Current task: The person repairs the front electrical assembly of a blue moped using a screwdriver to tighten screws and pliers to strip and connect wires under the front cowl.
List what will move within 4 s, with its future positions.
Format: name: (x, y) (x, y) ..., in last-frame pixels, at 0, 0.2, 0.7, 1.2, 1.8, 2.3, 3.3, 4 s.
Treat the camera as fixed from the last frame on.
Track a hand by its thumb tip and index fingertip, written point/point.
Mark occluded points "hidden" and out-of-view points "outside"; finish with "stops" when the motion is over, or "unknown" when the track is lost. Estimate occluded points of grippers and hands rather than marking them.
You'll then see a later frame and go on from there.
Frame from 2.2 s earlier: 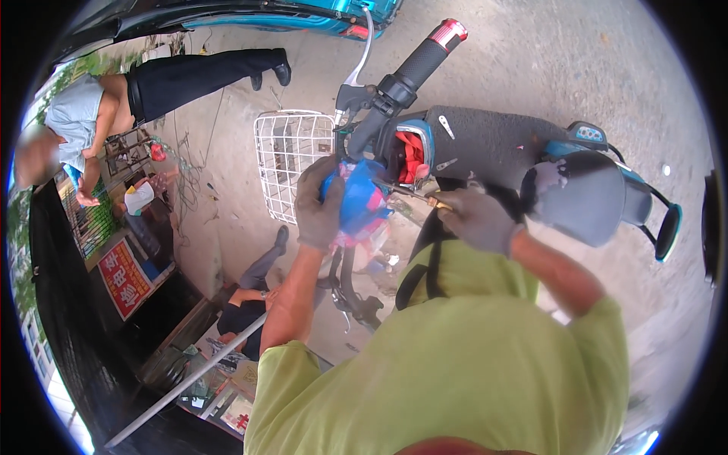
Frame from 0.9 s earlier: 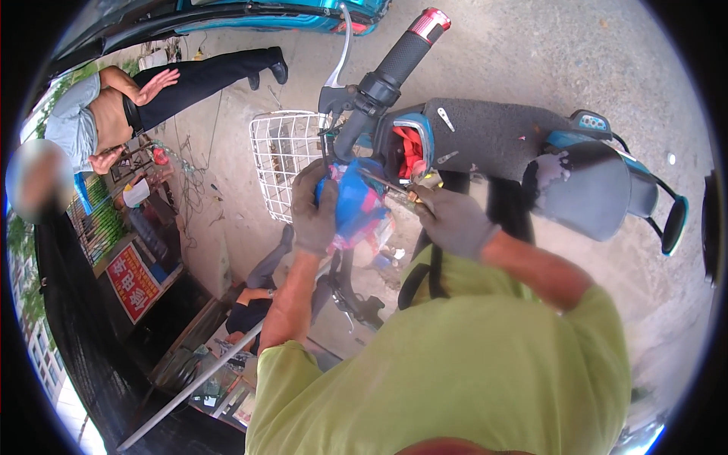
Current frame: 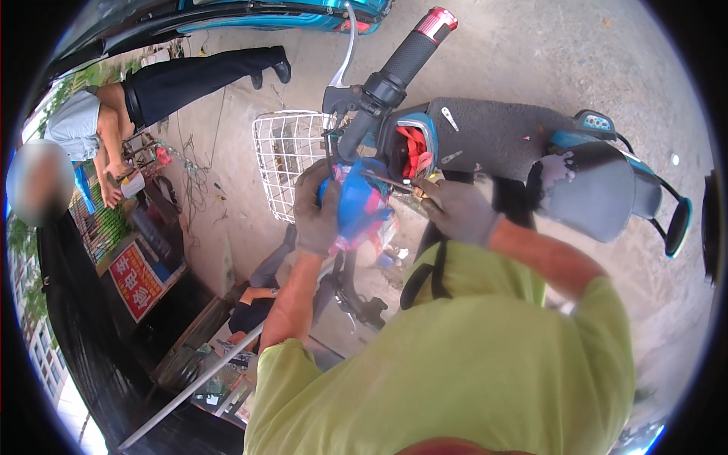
yellow-handled screwdriver: (409, 190) (406, 194) (393, 196) (427, 203) (426, 187) (397, 208) (376, 266) (432, 86)
right hand: (426, 204)/(420, 184) (420, 209)/(415, 187) (415, 219)/(411, 190) (444, 223)/(419, 190) (446, 202)/(413, 178) (405, 224)/(389, 191) (365, 219)/(352, 232) (419, 81)/(401, 94)

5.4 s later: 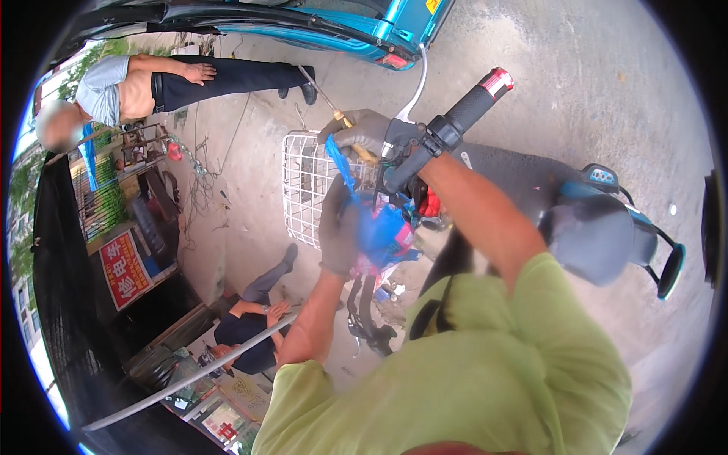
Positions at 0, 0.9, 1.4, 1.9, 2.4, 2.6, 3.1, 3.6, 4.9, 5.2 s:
yellow-handled screwdriver: (337, 114) (438, 219) (402, 209) (402, 249) (436, 192) (413, 198) (437, 185) (452, 193) (436, 243) (418, 236)
blue and pink plastic wrap: (379, 227) (374, 233) (372, 237) stops
left hand: (353, 202)/(345, 178) (372, 285)/(379, 274) (384, 321)/(358, 293) (379, 319)/(351, 298) (378, 316)/(353, 292) (372, 317)/(348, 298) (374, 319)/(350, 297) (372, 323)/(347, 299) stops
right hand: (332, 143)/(323, 141) (426, 226)/(415, 209) (391, 225)/(393, 212) (394, 261)/(390, 250) (421, 209)/(417, 195) (405, 208)/(401, 193) (444, 182)/(447, 181) (446, 211)/(438, 200) (431, 259)/(425, 235) (417, 246)/(416, 231)

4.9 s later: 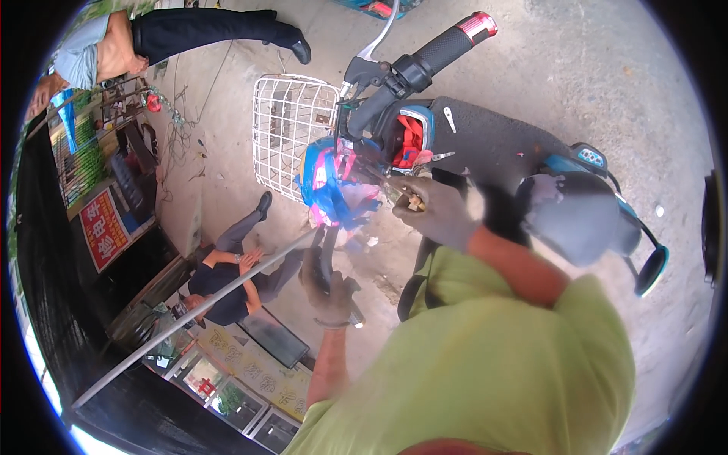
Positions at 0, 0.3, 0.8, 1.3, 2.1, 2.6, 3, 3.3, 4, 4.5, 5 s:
yellow-handled screwdriver: (405, 196) (386, 186) (415, 223) (409, 174) hidden hidden hidden hidden (394, 194) (383, 185) (361, 244)
blue and pink plastic wrap: (336, 188) (336, 188) (336, 188) (336, 188) (336, 188) (336, 188) (336, 188) (336, 188) (336, 188) (336, 188) (325, 207)
blue moped with black handlebar: (366, 148) (365, 144) (365, 142) (367, 143) (367, 143) (361, 131) (367, 143) (369, 142) (368, 143) (366, 144) (361, 148)
right hand: (398, 212)/(394, 187) (384, 197)/(385, 181) (413, 239)/(416, 233) (448, 176)/(431, 168) (435, 176)/(422, 167) (403, 185)/(393, 179) (417, 195)/(408, 190) (424, 251)/(421, 243) (388, 207)/(383, 184) (379, 198)/(390, 189) (343, 250)/(350, 258)

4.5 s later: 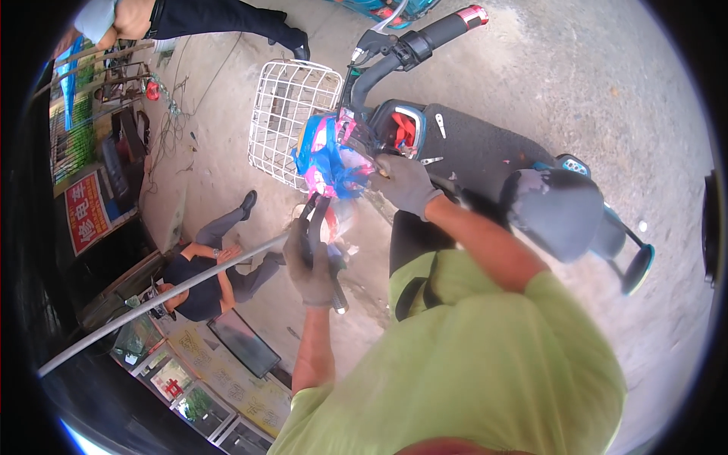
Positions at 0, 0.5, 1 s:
yellow-handled screwdriver: (375, 166) (353, 207) (349, 160)
blue and pink plastic wrap: (331, 157) (323, 165) (311, 167)
blue moped with black handlebar: (364, 123) (358, 126) (334, 186)
right hand: (371, 177)/(382, 173) (335, 211)/(340, 224) (302, 134)/(298, 132)

